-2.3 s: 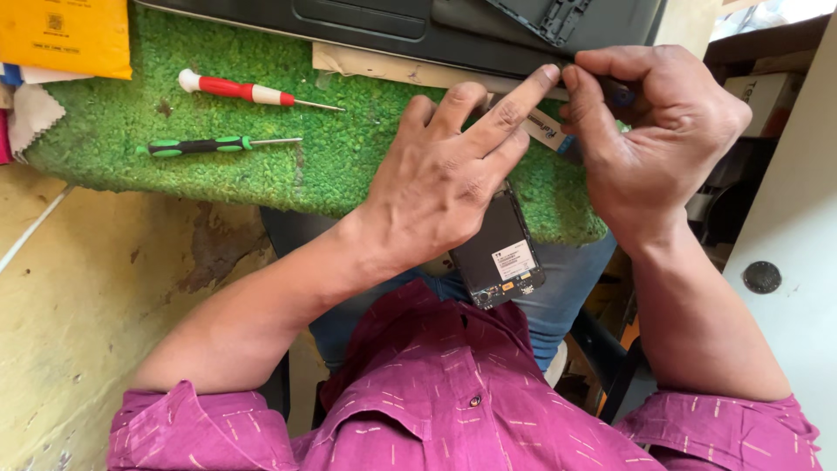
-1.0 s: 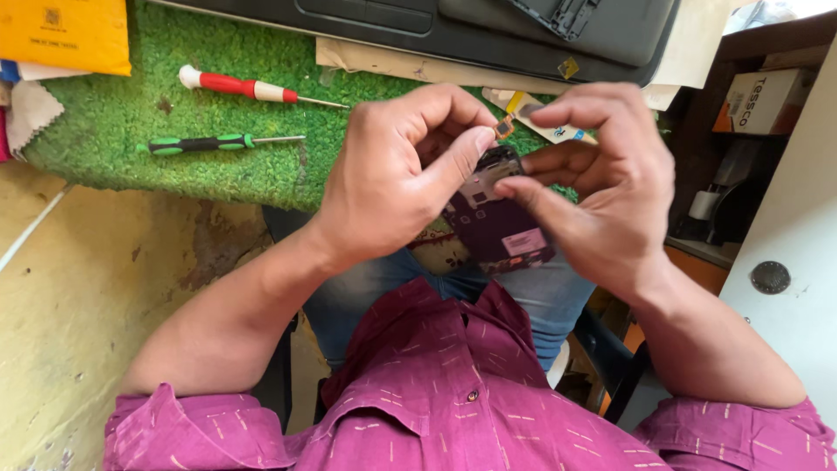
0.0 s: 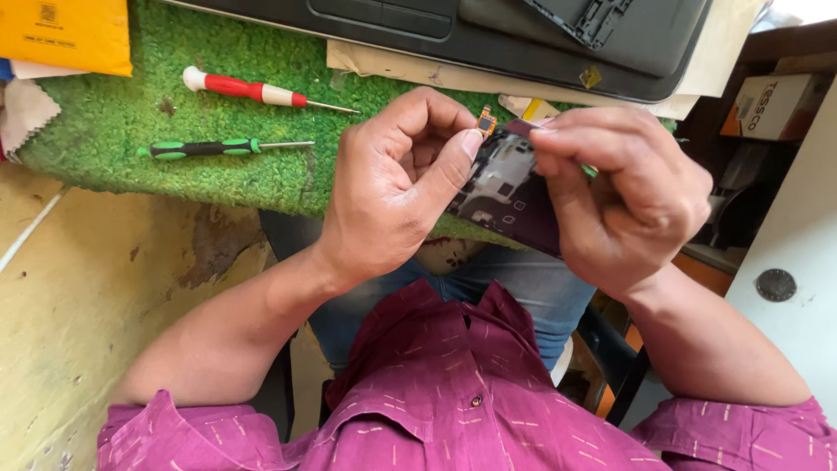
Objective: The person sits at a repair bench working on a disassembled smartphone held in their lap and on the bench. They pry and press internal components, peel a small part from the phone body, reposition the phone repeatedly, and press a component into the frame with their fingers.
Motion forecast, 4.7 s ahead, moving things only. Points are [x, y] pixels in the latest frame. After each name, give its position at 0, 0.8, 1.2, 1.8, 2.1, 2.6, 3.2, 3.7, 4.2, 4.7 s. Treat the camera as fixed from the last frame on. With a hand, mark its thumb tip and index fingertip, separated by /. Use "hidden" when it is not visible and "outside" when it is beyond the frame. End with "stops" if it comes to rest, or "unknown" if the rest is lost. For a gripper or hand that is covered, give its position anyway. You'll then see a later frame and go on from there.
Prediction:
opened black smartphone body: [521, 194] [527, 202] [529, 205] [534, 211] [535, 216] [542, 222] [539, 218] [543, 217] [558, 217] [561, 223]
thin metal pry tool: hidden [548, 169] [549, 173] [538, 182] [542, 185] [568, 192] [543, 193] [583, 202] [568, 201] [554, 200]
left hand: [475, 142]/[476, 135] [493, 164]/[482, 157] [494, 167]/[485, 164] [506, 186]/[492, 176] [508, 188]/[498, 177] [515, 199]/[508, 183] [517, 196]/[521, 176] [495, 207]/[505, 186] [507, 231]/[509, 201] [489, 242]/[511, 185]
right hand: [529, 147]/[548, 122] [528, 157]/[545, 140] [535, 160]/[549, 147] [522, 179]/[528, 178] [531, 184]/[541, 180] [550, 178]/[551, 159] [539, 191]/[544, 187] [559, 172]/[568, 170] [613, 152]/[601, 147] [568, 212]/[550, 196]

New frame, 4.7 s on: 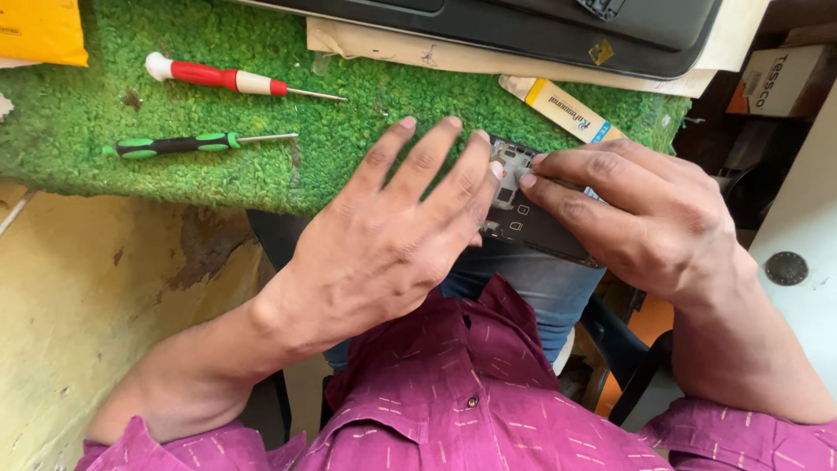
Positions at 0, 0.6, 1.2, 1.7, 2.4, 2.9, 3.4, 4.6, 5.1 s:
opened black smartphone body: [547, 209] [553, 207] [558, 211] [562, 215] [557, 223] stops
thin metal pry tool: [536, 182] [538, 176] [540, 181] [542, 185] [538, 193] [533, 203] [530, 210] stops
left hand: [462, 236]/[484, 166] [476, 241]/[490, 164] [486, 244]/[496, 169] [491, 247]/[498, 172] [488, 254]/[495, 182] [491, 263]/[497, 189] [490, 264]/[493, 189] [494, 269]/[495, 197] [497, 266]/[498, 197]
right hand: [555, 195]/[530, 176] [559, 181]/[539, 172] [560, 176]/[539, 171] [563, 176]/[541, 171] [569, 196]/[542, 185] [543, 207]/[534, 202] [527, 219]/[532, 215] [522, 223]/[533, 227] [523, 218]/[535, 224]

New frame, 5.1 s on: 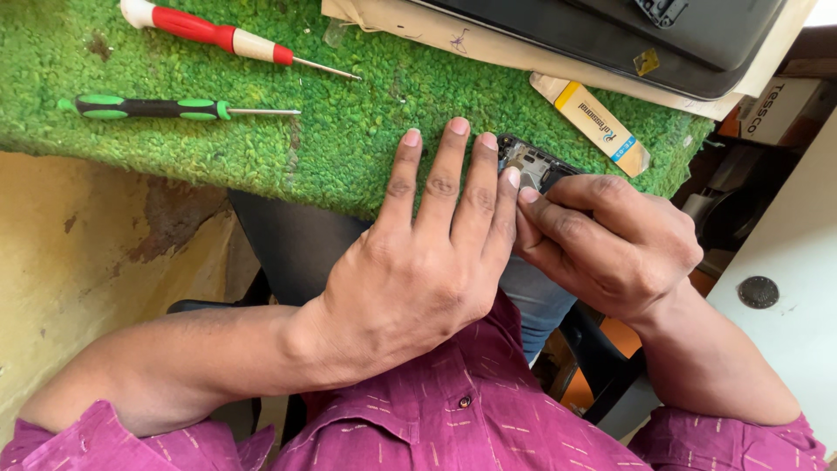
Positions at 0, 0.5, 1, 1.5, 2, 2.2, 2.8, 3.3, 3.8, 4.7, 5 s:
opened black smartphone body: [552, 205] [555, 203] [555, 202] [554, 201] [555, 201] [556, 200] [556, 196] [553, 183] [566, 176] [576, 174] [580, 173]
thin metal pry tool: [528, 188] [531, 185] [531, 186] [530, 185] [531, 183] [531, 182] [531, 176] [531, 169] [543, 164] [552, 160] [564, 157]
left hand: [487, 243]/[496, 168] [487, 239]/[496, 164] [489, 236]/[498, 160] [486, 237]/[495, 161] [486, 237]/[495, 161] [485, 236]/[494, 160] [486, 232]/[495, 155] [487, 227]/[501, 150] [497, 226]/[511, 145] [498, 225]/[516, 143] [497, 224]/[522, 138]
right hand: [520, 193]/[533, 200] [521, 194]/[533, 200] [523, 191]/[538, 197] [525, 188]/[536, 194] [527, 188]/[537, 194] [529, 187]/[539, 194] [523, 184]/[537, 187] [530, 182]/[538, 183] [540, 182]/[554, 184] [544, 186]/[555, 177] [556, 172]/[571, 170]

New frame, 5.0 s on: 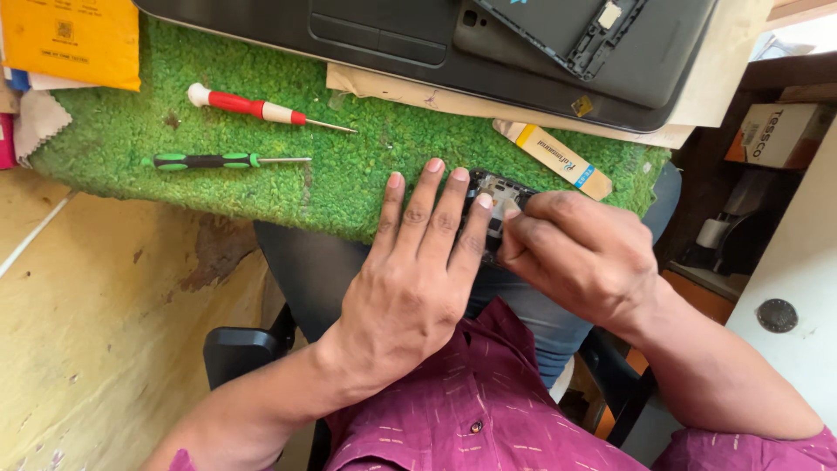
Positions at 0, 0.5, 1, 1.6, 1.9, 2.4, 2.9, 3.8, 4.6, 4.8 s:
thin metal pry tool: [511, 208] [569, 177] [507, 194] [501, 207] [502, 207] [501, 205] [501, 203] [496, 205] [499, 207] [520, 208]
left hand: [462, 263]/[477, 194] [498, 253]/[475, 181] [495, 253]/[479, 185] [490, 252]/[480, 188] [489, 253]/[479, 188] [489, 251]/[477, 187] [489, 251]/[477, 187] [486, 256]/[473, 190] stops
right hand: [508, 220]/[516, 218] [570, 189]/[582, 178] [517, 215]/[515, 197] [505, 235]/[508, 212] [505, 236]/[508, 213] [502, 233]/[510, 212] [504, 233]/[509, 212] [494, 234]/[498, 214] [501, 227]/[503, 215] [524, 222]/[530, 216]

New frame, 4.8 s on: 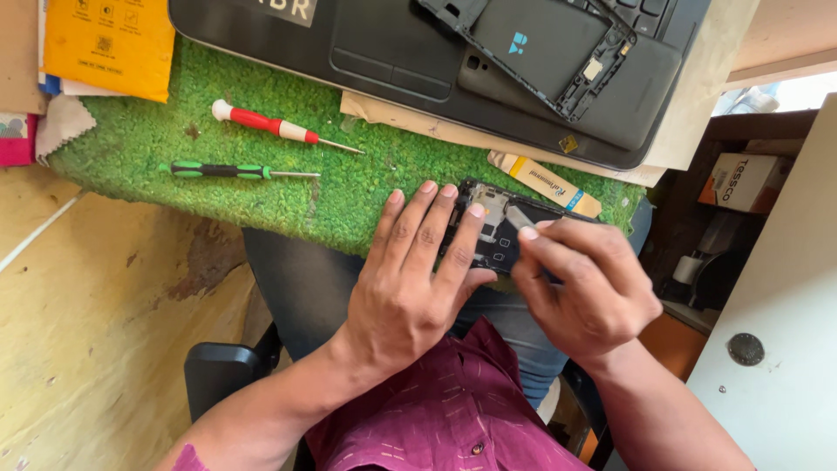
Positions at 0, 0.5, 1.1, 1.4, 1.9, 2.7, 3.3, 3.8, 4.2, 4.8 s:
opened black smartphone body: [526, 232] [515, 235] [516, 237] [515, 238] [516, 245] [508, 249] [513, 252] [506, 256] [508, 288] [511, 282]
thin metal pry tool: [523, 225] [539, 177] [528, 191] stops
left hand: [488, 272]/[470, 208] [462, 234]/[439, 191] [436, 206]/[422, 208] [443, 213]/[428, 202] [453, 231]/[462, 209] [436, 218]/[457, 210] [450, 228]/[467, 217] [456, 229]/[465, 218] [480, 258]/[476, 246] [481, 261]/[486, 255]
right hand: [526, 238]/[534, 231] [548, 199]/[557, 187] [510, 288]/[538, 197] [516, 287]/[544, 201] [509, 279]/[551, 208] [499, 284]/[550, 218] [498, 282]/[551, 220] [490, 286]/[544, 224] [501, 283]/[539, 238] [491, 281]/[490, 280]

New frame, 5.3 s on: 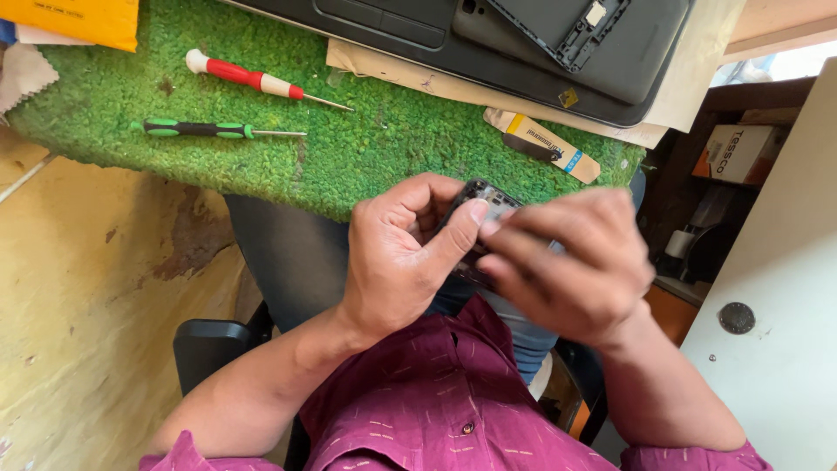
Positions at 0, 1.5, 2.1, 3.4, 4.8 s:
opened black smartphone body: [497, 235] [478, 232] stops
thin metal pry tool: [531, 148] [484, 200] [481, 199] [482, 200] [484, 207]
left hand: [480, 210]/[484, 208] [468, 207]/[467, 171] stops
right hand: [495, 238]/[501, 222] [481, 222]/[488, 213] [479, 226]/[480, 215] [484, 224]/[484, 214] [487, 224]/[488, 217]

